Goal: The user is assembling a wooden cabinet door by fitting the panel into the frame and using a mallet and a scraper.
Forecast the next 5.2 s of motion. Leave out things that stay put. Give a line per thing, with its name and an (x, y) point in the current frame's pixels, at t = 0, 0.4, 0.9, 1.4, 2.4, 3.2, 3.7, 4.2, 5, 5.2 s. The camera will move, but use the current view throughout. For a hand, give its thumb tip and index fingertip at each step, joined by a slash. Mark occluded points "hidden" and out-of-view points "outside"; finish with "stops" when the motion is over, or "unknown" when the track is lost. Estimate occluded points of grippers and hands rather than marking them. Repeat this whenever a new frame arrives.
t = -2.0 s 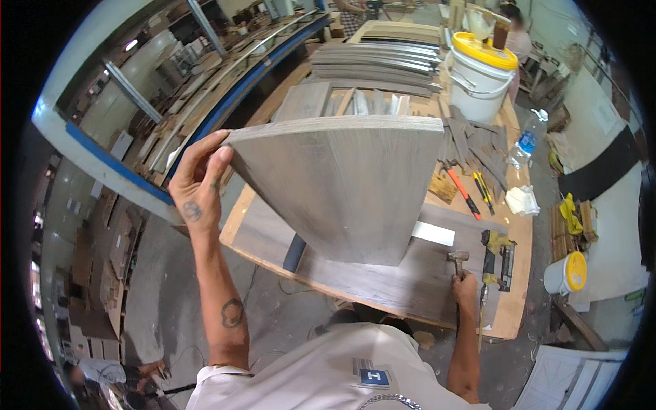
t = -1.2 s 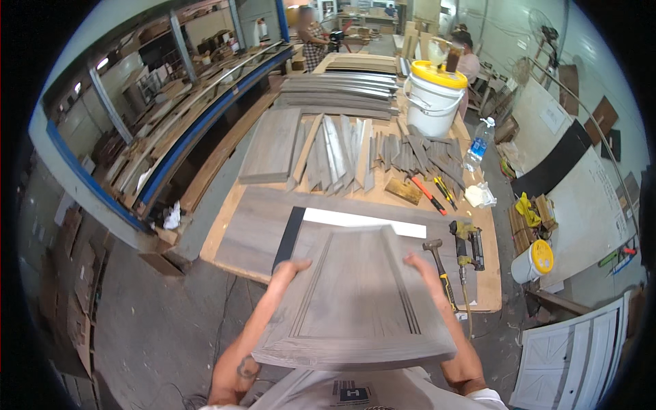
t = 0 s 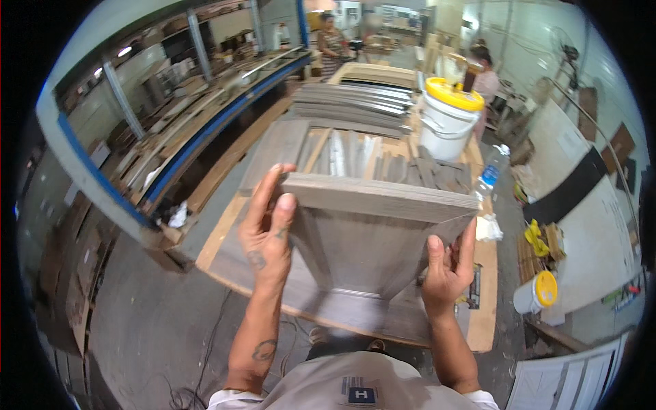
grey wooden cabinet door: (367, 238) (366, 252) (403, 249) (363, 289) (360, 304) (349, 304) (369, 305) (348, 305) (340, 308) (342, 310)
hammer with black and yellow handle: (442, 319) (442, 319) (442, 319) (442, 319) (472, 295) (454, 293) (465, 290) (405, 298) (415, 298) (466, 295)
left hand: (292, 200)/(258, 162) (293, 231)/(258, 207) (350, 249)/(338, 202) (389, 283)/(411, 262) (392, 300)/(419, 284) (390, 302)/(418, 284) (367, 309)/(394, 291) (318, 308)/(343, 293) (312, 316)/(340, 299) (312, 324)/(336, 307)
right hand: (430, 242)/(466, 218) (428, 257)/(456, 240) (412, 285)/(425, 280) (386, 301)/(381, 301) (475, 307)/(482, 303) (461, 304)/(467, 303) (468, 301)/(472, 300) (414, 311)/(419, 306) (426, 310)/(428, 304) (466, 298)/(466, 302)

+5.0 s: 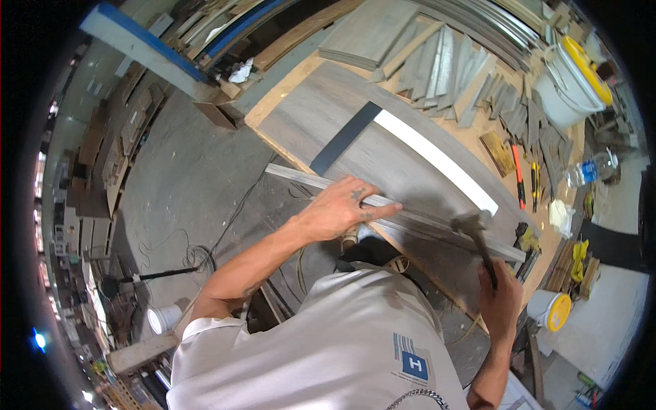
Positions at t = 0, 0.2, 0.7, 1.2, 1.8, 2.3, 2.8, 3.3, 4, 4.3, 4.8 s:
grey wooden cabinet door: (395, 220) (396, 223) (413, 221) (407, 211) (386, 212) (359, 219) (370, 216) (387, 204) (420, 199) (442, 195) (457, 202)
hammer with black and yellow handle: (484, 251) (527, 277) (517, 277) (501, 260) (484, 274) (484, 274) (484, 274) (484, 274) (484, 267) (503, 311) (496, 319)
left hand: (357, 216)/(400, 210) (353, 226)/(391, 218) (273, 205)/(283, 194) (286, 212)/(287, 198) (274, 212)/(266, 191) (218, 230)/(209, 196) (218, 210)/(213, 168) (231, 197)/(230, 181) (283, 189)/(287, 177) (307, 172)/(312, 162) (332, 170)/(334, 160)
right hand: (484, 270)/(489, 264) (522, 279)/(518, 282) (513, 282)/(510, 286) (497, 247)/(507, 244) (514, 224)/(522, 211) (513, 235)/(523, 222) (514, 258)/(526, 246) (476, 208)/(490, 192) (478, 264)/(483, 261) (496, 304)/(501, 305) (492, 314)/(495, 317)

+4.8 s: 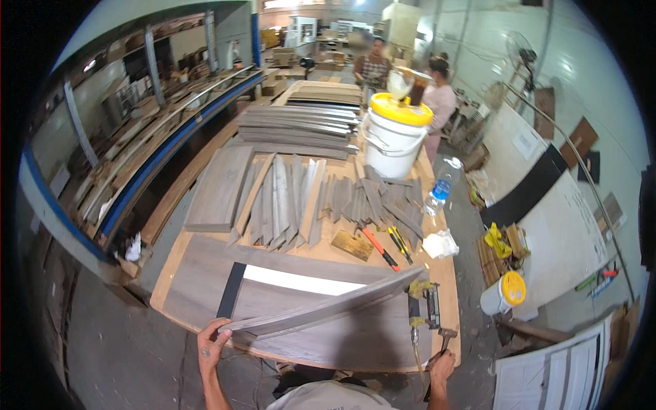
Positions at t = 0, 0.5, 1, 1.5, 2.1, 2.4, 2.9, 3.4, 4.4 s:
grey wooden cabinet door: (330, 310) (322, 313) (325, 317) (311, 322) (298, 340) (295, 333) (295, 331) (293, 326) (316, 330)
hammer with black and yellow handle: (441, 356) (421, 357) (395, 357) (361, 355) stops
yellow and black utility knife: (399, 242) (399, 242) (399, 242) (399, 242) (399, 242) (399, 242) (399, 242) (399, 242) (403, 227)
left hand: (227, 332)/(225, 324) (240, 340)/(241, 331) (239, 342)/(242, 338) (221, 314)/(224, 311) (223, 327)/(220, 307) (223, 323)/(213, 302) (214, 314)/(213, 299) (204, 304)/(219, 301) (197, 296)/(210, 304)
right hand: (440, 353)/(445, 352) (444, 278)/(443, 271) (440, 268)/(445, 268) (445, 306)/(444, 312) (448, 324)/(452, 327) (445, 318)/(446, 323) (446, 317)/(447, 323) (438, 316)/(443, 325) (400, 243)/(407, 230)

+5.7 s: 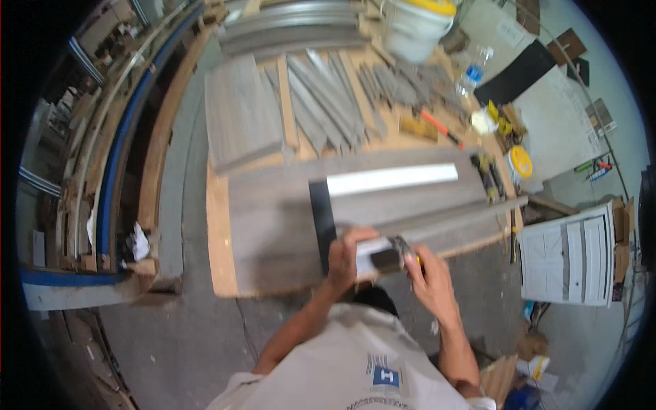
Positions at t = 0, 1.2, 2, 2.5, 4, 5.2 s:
grey wooden cabinet door: (441, 225) (446, 227) (443, 220) (437, 227) (411, 218) (422, 214)
yellow and black utility knife: (414, 262) (406, 268) (412, 267) (401, 258) (404, 254) (408, 247)
left hand: (349, 243)/(372, 238) (372, 250)/(372, 244) (375, 238)/(373, 240) (350, 237)/(374, 239) (379, 225)/(376, 226) (376, 223)/(374, 220)
right hand: (407, 259)/(410, 255) (379, 263)/(390, 265) (384, 254)/(393, 255) (388, 255)/(395, 258) (376, 244)/(390, 247) (379, 236)/(392, 242)

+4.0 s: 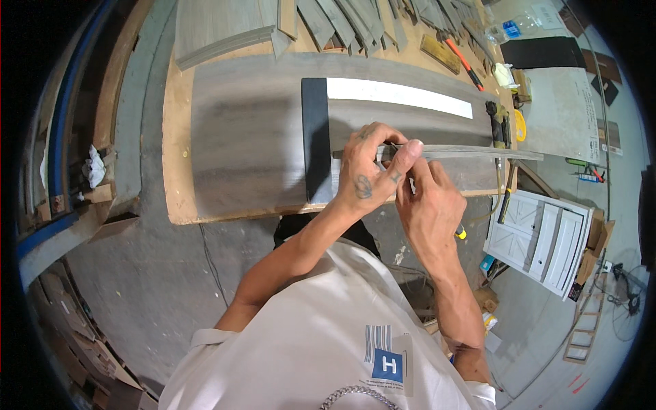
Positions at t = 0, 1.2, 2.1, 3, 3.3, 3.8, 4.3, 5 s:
grey wooden cabinet door: (456, 154) (467, 153) (471, 160) (473, 163) (466, 161) (463, 160) (470, 155) (482, 160)
yellow and black utility knife: (425, 192) (434, 185) (423, 183) (428, 195) (424, 193) (423, 192) (427, 169) (431, 196)
left hand: (416, 152)/(401, 149) (408, 146)/(399, 140) (407, 149)/(390, 152) (385, 148)/(395, 150) (414, 159)/(395, 145) (408, 152)/(394, 141) (378, 137)/(393, 137) (394, 154)/(392, 153)
right hand: (397, 173)/(414, 180) (406, 164)/(417, 174) (406, 169)/(414, 184) (383, 179)/(414, 182) (395, 184)/(410, 181) (399, 177)/(409, 178) (411, 164)/(422, 177) (406, 172)/(417, 181)

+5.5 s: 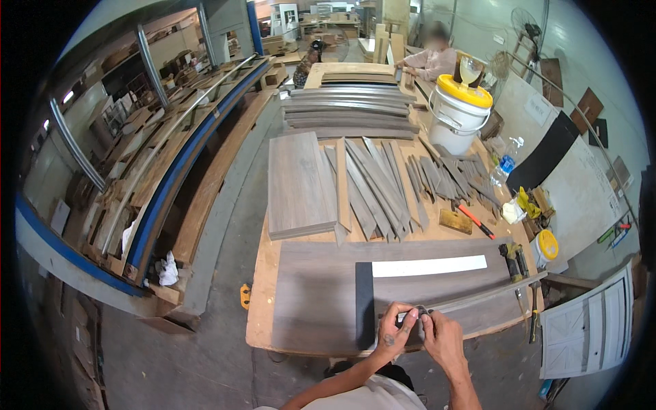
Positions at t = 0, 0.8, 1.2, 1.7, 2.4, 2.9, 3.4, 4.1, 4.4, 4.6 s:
grey wooden cabinet door: (477, 297) (467, 304) (468, 303) (466, 306) (461, 304) (460, 303) (464, 301) (467, 302) stops
yellow and black utility knife: (432, 326) (417, 330) (404, 351) (405, 356) (413, 352) (413, 323) (421, 342) (414, 339) (419, 340) (421, 346)
left hand: (413, 312)/(410, 311) (394, 309)/(414, 309) (419, 323)/(422, 305) (406, 327)/(421, 308) (424, 324)/(422, 303) (418, 319)/(422, 301) (399, 300)/(418, 295) (422, 321)/(422, 312) stops
right hand: (426, 318)/(432, 327) (397, 327)/(415, 331) (400, 334)/(407, 332) (406, 334)/(406, 336) (407, 342)/(413, 332) (402, 345)/(416, 326) (413, 329)/(415, 329) (414, 332)/(414, 331) (419, 331)/(415, 333) (420, 330)/(416, 331)

